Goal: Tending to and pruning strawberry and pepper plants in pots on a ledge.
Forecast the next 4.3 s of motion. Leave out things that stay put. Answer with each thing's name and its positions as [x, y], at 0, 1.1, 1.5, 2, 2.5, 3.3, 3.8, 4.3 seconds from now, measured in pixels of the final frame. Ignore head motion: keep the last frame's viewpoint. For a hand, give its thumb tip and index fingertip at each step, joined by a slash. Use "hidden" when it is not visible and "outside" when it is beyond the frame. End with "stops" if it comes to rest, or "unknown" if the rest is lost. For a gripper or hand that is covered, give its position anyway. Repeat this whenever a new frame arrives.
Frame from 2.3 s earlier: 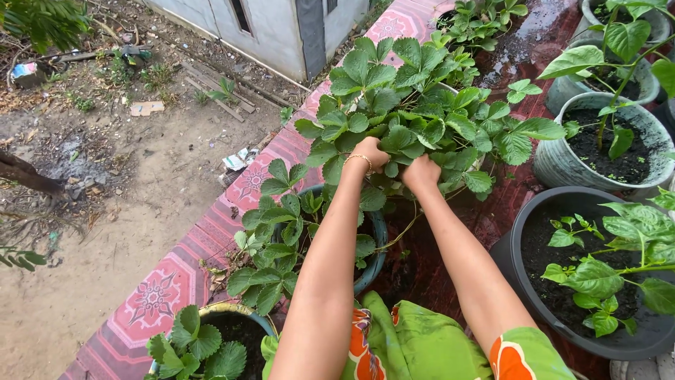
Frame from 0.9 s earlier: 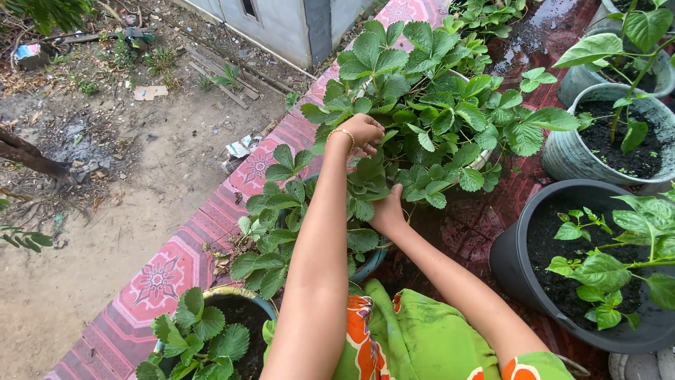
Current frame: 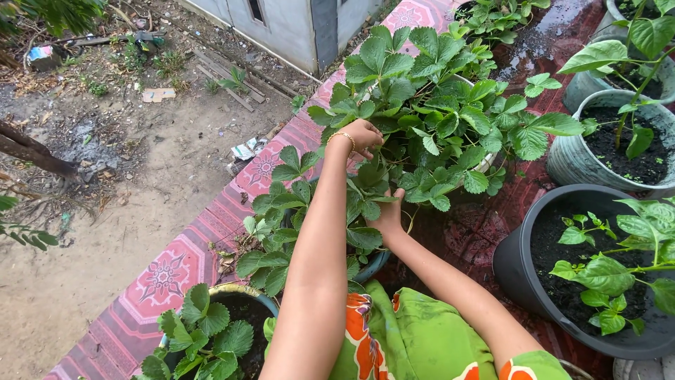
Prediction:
left hand: [383, 143]/[382, 140] [385, 162]/[371, 165] [372, 176]/[367, 163] [360, 181]/[358, 173] [363, 181]/[359, 167] [365, 177]/[359, 166] [364, 176]/[357, 166] [375, 173]/[366, 167]
right hand: [364, 204]/[368, 186] [375, 211]/[370, 192] [374, 210]/[367, 195] [384, 220]/[383, 216] [451, 207]/[460, 200] [432, 161]/[439, 158] [419, 169]/[431, 166] [419, 170]/[430, 167]

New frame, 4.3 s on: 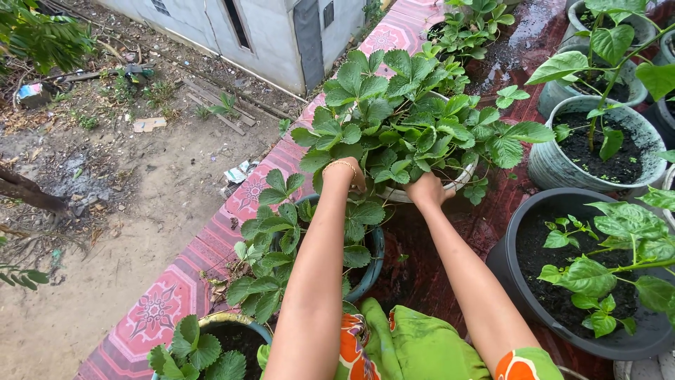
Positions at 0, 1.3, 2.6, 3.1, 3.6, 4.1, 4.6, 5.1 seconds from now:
left hand: [361, 190]/[354, 184] [389, 180]/[393, 174] [400, 158]/[400, 144] [419, 143]/[421, 128] [428, 121]/[423, 97] [418, 131]/[406, 102] [432, 172]/[425, 130] [436, 188]/[436, 152]
right hand: [406, 184]/[416, 180] [422, 179]/[426, 180] [443, 163]/[448, 136] [485, 140]/[488, 122] [480, 120]/[486, 104] [476, 88]/[480, 74] [461, 102]/[466, 103] [455, 98]/[462, 102]

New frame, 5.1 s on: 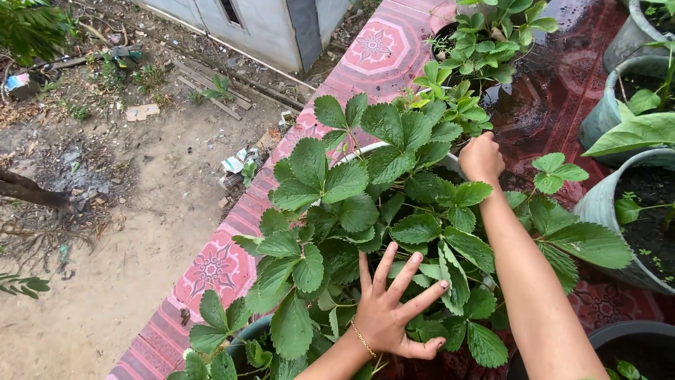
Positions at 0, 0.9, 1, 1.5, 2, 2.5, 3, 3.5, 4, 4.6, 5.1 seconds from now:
small white pot with strawberry plant: [450, 117] [450, 121] [454, 121] [450, 123] [469, 129] [520, 109] [626, 97] outside outside outside outside
left hand: [443, 339]/[443, 286] [439, 344]/[440, 297] [442, 345]/[443, 301] [440, 343]/[442, 302] [448, 339]/[452, 294] [444, 335]/[448, 282] [454, 344]/[438, 284] outside/[444, 376] outside [414, 292]/[419, 301] [405, 298]/[415, 278]
right hand: [472, 139]/[483, 142] [455, 151]/[450, 149] [456, 147]/[450, 147] [450, 152]/[446, 153] [476, 155]/[466, 139] [533, 141]/[528, 132] [651, 148]/[638, 142] outside outside outside outside

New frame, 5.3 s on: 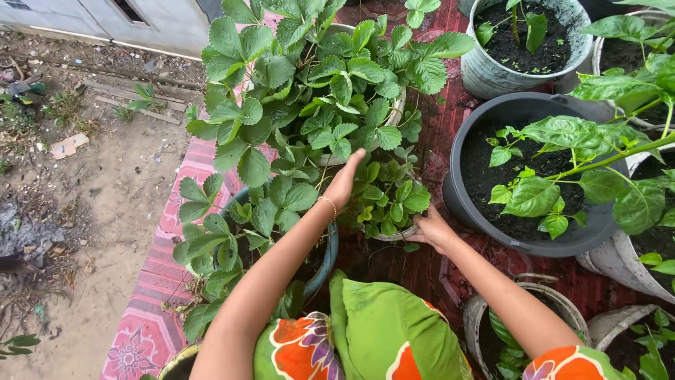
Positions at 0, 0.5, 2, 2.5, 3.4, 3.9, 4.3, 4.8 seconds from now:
left hand: [353, 150]/[351, 156] [387, 190]/[378, 186] [381, 207]/[393, 203] [345, 182]/[351, 179] [340, 198]/[337, 192] [347, 195]/[345, 187] [346, 199]/[345, 192] [349, 185]/[346, 181]
right hand: [412, 215]/[414, 201] [417, 231]/[424, 209] [449, 205]/[444, 188] [404, 187]/[398, 175] [368, 206]/[363, 205] [369, 202]/[360, 195] [368, 200]/[359, 195] [362, 200]/[362, 201]

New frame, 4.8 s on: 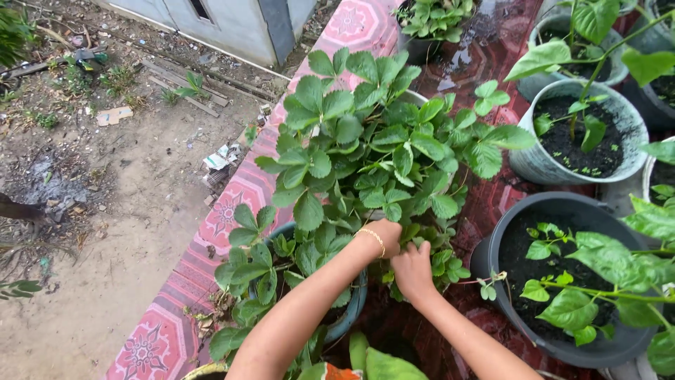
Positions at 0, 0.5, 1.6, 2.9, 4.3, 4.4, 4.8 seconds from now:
left hand: [392, 247]/[390, 241] [391, 249]/[387, 245] [382, 253]/[386, 249] [394, 274]/[390, 255] [190, 292]/[185, 271] [189, 296]/[183, 279] [196, 295]/[180, 279]
right hand: [401, 263]/[401, 264] [395, 269]/[393, 264] [391, 286]/[396, 277] [392, 288]/[397, 274] [411, 309]/[400, 296] [411, 304]/[400, 292] [440, 286]/[434, 274]

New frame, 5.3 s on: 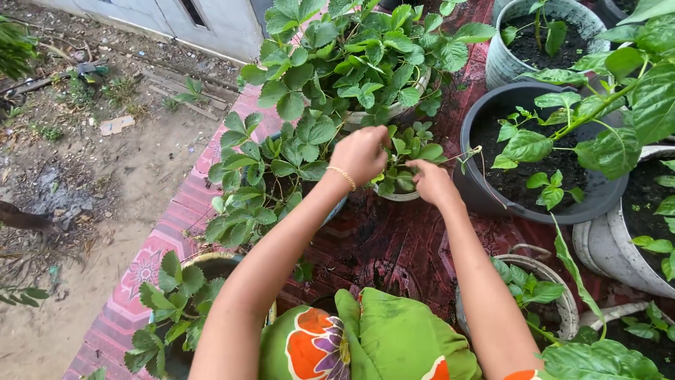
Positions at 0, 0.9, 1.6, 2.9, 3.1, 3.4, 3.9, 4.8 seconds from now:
left hand: [378, 149]/[379, 144] [370, 182]/[371, 175] [374, 178]/[375, 177] [389, 180]/[389, 182] [391, 182]/[390, 184] [384, 183]/[384, 182] [196, 173]/[196, 166] [395, 183]/[395, 186]
right hand: [419, 181]/[407, 169] [404, 186]/[398, 162] [401, 185]/[400, 167] [400, 189]/[401, 171] [401, 189]/[403, 172] [405, 190]/[406, 173] [407, 190]/[410, 174] [417, 183]/[411, 176]

